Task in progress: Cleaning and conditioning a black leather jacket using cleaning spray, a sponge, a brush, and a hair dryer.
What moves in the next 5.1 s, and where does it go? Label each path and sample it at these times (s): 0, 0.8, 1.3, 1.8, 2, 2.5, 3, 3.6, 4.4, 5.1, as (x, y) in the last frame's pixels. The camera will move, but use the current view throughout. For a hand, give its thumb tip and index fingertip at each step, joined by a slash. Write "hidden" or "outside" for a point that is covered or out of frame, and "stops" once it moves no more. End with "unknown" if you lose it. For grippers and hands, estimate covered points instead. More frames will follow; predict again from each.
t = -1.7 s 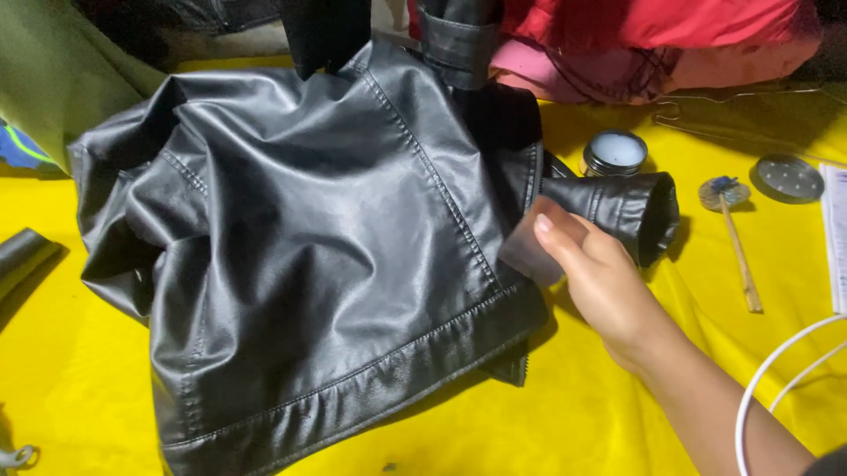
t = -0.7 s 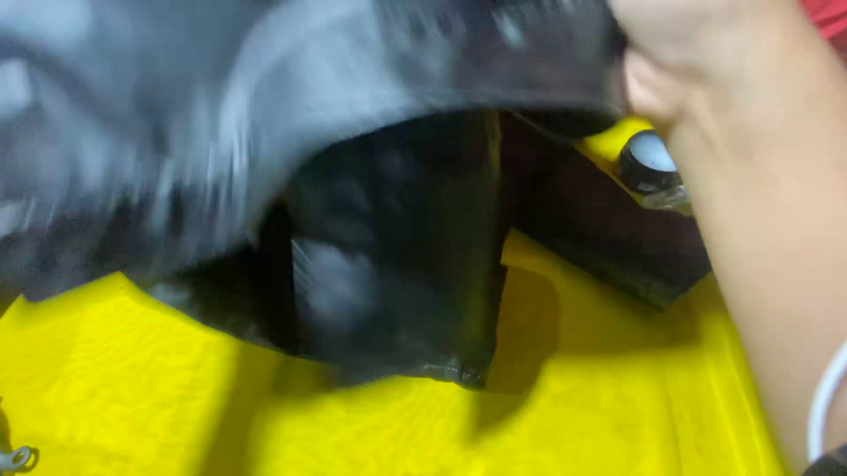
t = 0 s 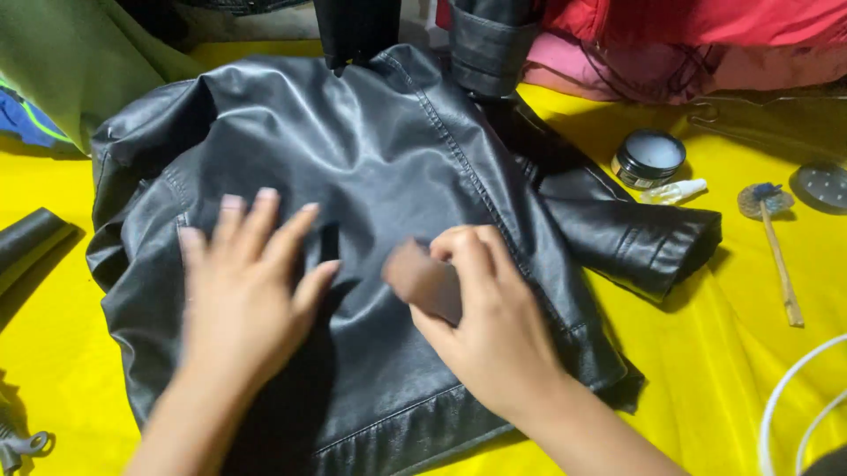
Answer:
black leather jacket: (357, 245) (368, 216) (366, 225) stops
small brown sponge: (423, 280) (390, 294) (385, 293) (384, 319) (401, 295) (383, 320) (383, 323) (389, 281) (388, 292) (398, 305)
left hand: (328, 267)/(303, 212) (373, 246)/(363, 203) (371, 246)/(361, 206) stops
right hand: (426, 299)/(446, 256) (375, 295)/(385, 270) (382, 297)/(392, 283) (377, 306)/(364, 294) (397, 320)/(412, 286) (378, 331)/(379, 304) (398, 343)/(385, 327) (395, 298)/(394, 274) (392, 307)/(397, 287) (397, 325)/(397, 307)

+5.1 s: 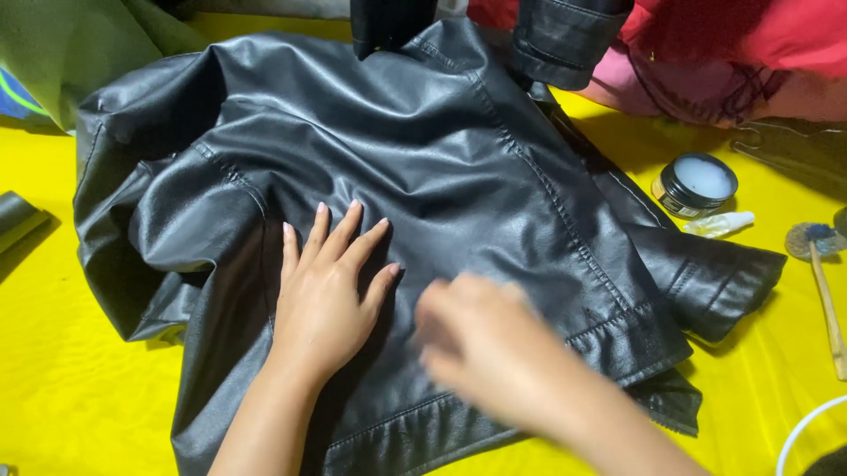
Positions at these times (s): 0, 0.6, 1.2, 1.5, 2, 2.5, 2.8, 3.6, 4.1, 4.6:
small brown sponge: (429, 333) (459, 300) (807, 129) (761, 154) (721, 168) (732, 155) (602, 205) (371, 407) (347, 411) (363, 392)
right hand: (427, 356)/(427, 335) (459, 329)/(455, 309) (773, 166)/(798, 128) (751, 155)/(795, 155) (714, 178)/(720, 159) (720, 161)/(741, 154) (606, 224)/(611, 180) (386, 419)/(364, 394) (389, 426)/(362, 400) (398, 410)/(376, 383)

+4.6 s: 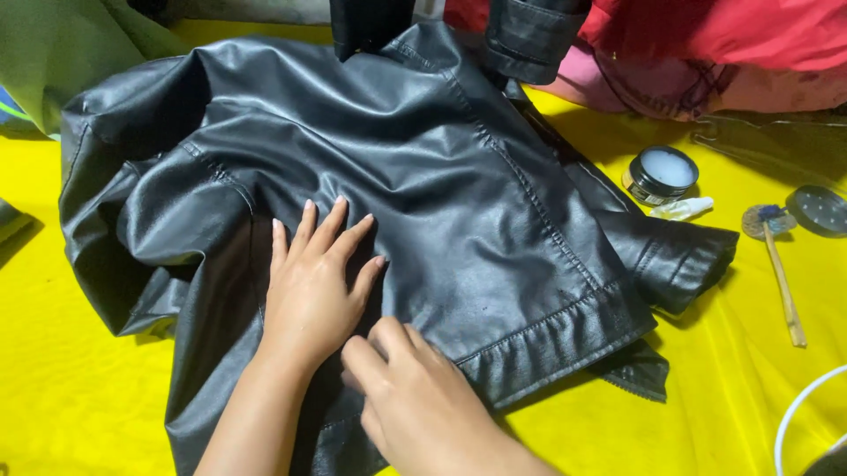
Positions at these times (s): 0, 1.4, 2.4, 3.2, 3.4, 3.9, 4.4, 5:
small brown sponge: (355, 377) (461, 276) (372, 446) (489, 376) (333, 456) (468, 308) (342, 281) (298, 317)
left hand: (381, 262)/(369, 219) (382, 261)/(370, 219) (382, 263)/(370, 220) (90, 397)/(90, 368) (199, 442)/(179, 438) (198, 377)/(194, 372) (176, 325)/(167, 356) (163, 335)/(176, 318)
right hand: (390, 393)/(368, 367) (457, 307)/(436, 288) (383, 444)/(394, 445) (459, 411)/(478, 331) outside/(323, 423) (449, 328)/(447, 288) (357, 309)/(337, 285) (309, 344)/(295, 314)

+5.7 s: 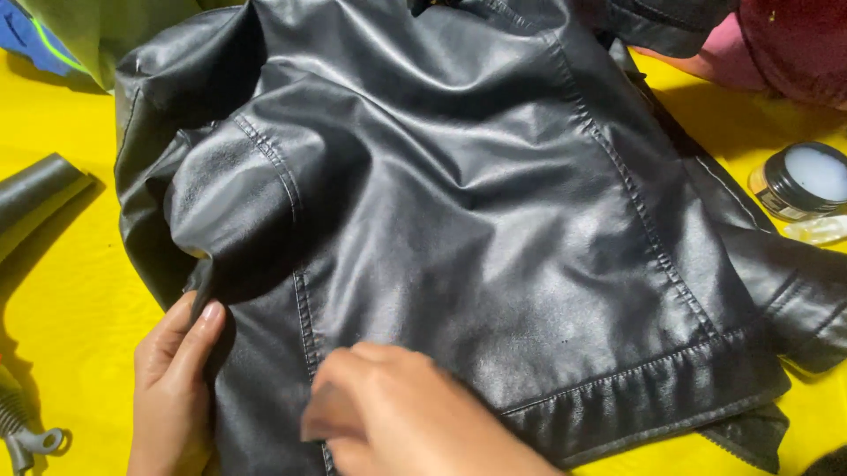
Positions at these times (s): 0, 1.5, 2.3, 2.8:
small brown sponge: (331, 415) (370, 387) (357, 406) (369, 329)
right hand: (342, 423)/(318, 408) (366, 415)/(359, 372) (362, 441)/(345, 396) (353, 352)/(373, 314)

